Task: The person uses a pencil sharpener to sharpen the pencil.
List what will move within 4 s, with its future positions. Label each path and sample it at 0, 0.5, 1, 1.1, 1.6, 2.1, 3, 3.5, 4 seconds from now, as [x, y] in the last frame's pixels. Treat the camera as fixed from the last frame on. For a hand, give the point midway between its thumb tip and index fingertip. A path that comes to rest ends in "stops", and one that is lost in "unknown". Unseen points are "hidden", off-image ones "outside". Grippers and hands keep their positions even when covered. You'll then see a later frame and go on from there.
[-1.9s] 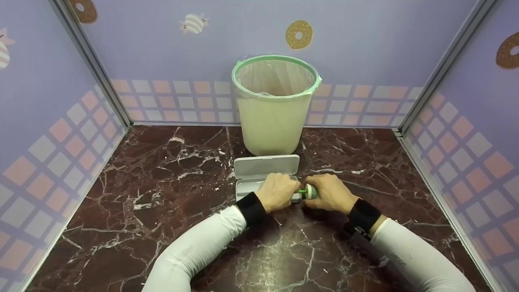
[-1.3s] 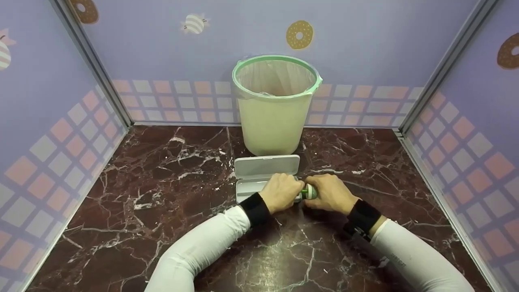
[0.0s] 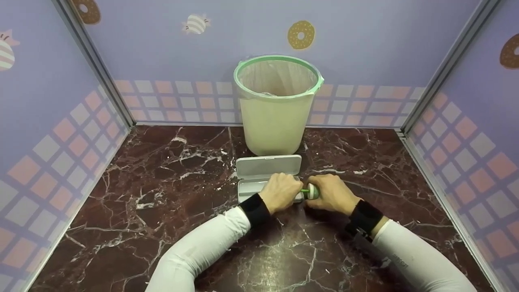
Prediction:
green pencil: [297, 190] [297, 190] [296, 191] [296, 190] [296, 190] [286, 191] [275, 178] [272, 174] [270, 173]
left hand: [290, 187] [289, 188] [287, 190] [286, 190] [285, 190] [271, 189] [263, 183] [262, 179] [259, 179]

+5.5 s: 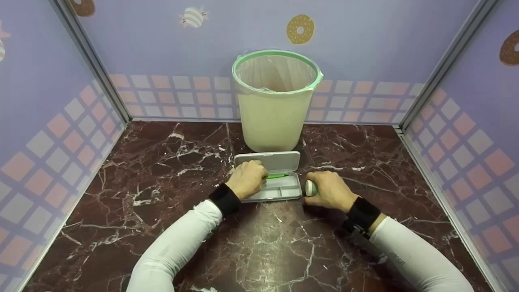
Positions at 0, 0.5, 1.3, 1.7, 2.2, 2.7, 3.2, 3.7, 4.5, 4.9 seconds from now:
green pencil: [268, 177] [268, 180] [269, 183] [268, 183] [268, 183] [270, 183] [269, 184] [270, 183] [263, 185] [259, 186]
green and white crank pencil sharpener: [315, 189] [316, 189] [316, 189] [316, 189] [318, 189] [319, 189] [320, 189] [318, 185] [318, 167] [313, 164]
left hand: [261, 178] [261, 179] [261, 180] [262, 180] [261, 179] [265, 178] [268, 177] [272, 176] [286, 163] [291, 161]
right hand: [306, 190] [306, 190] [305, 190] [307, 190] [309, 188] [316, 187] [316, 187] [314, 182] [314, 166] [308, 163]

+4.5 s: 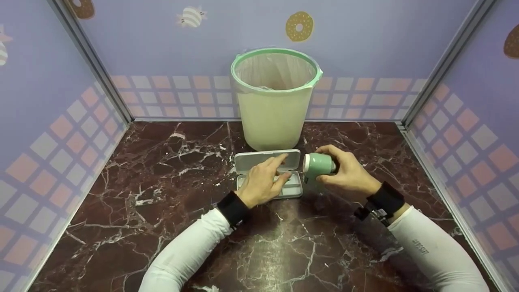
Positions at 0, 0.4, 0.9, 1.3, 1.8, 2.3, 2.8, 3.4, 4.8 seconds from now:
green and white crank pencil sharpener: [319, 165] [313, 162] [307, 163] [303, 159] [300, 155] [292, 156] [289, 160] [284, 160] [287, 164]
right hand: [314, 164] [308, 161] [302, 161] [298, 157] [294, 153] [291, 155] [287, 164] [294, 164] [290, 169]

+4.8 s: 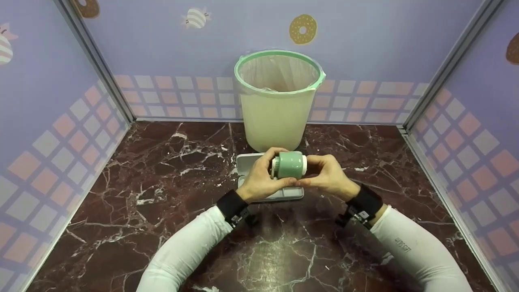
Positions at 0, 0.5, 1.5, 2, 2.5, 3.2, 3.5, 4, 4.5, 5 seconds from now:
translucent dark shavings drawer: hidden hidden hidden hidden hidden [302, 180] [307, 178] [316, 167] [322, 149] [327, 113]
right hand: [291, 170] [295, 174] [296, 176] [296, 176] [296, 176] [300, 174] [305, 172] [317, 163] [325, 143] [330, 109]

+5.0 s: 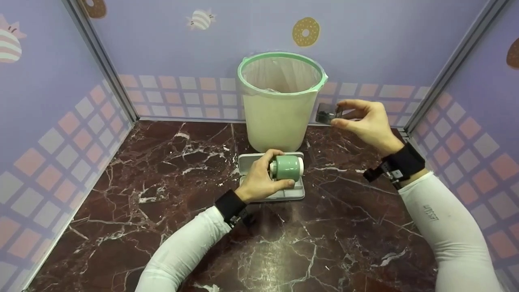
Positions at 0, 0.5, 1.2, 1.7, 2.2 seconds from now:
translucent dark shavings drawer: [328, 114] [320, 85] [305, 75] stops
right hand: [332, 111] [322, 81] [304, 71] [302, 74] [298, 72]

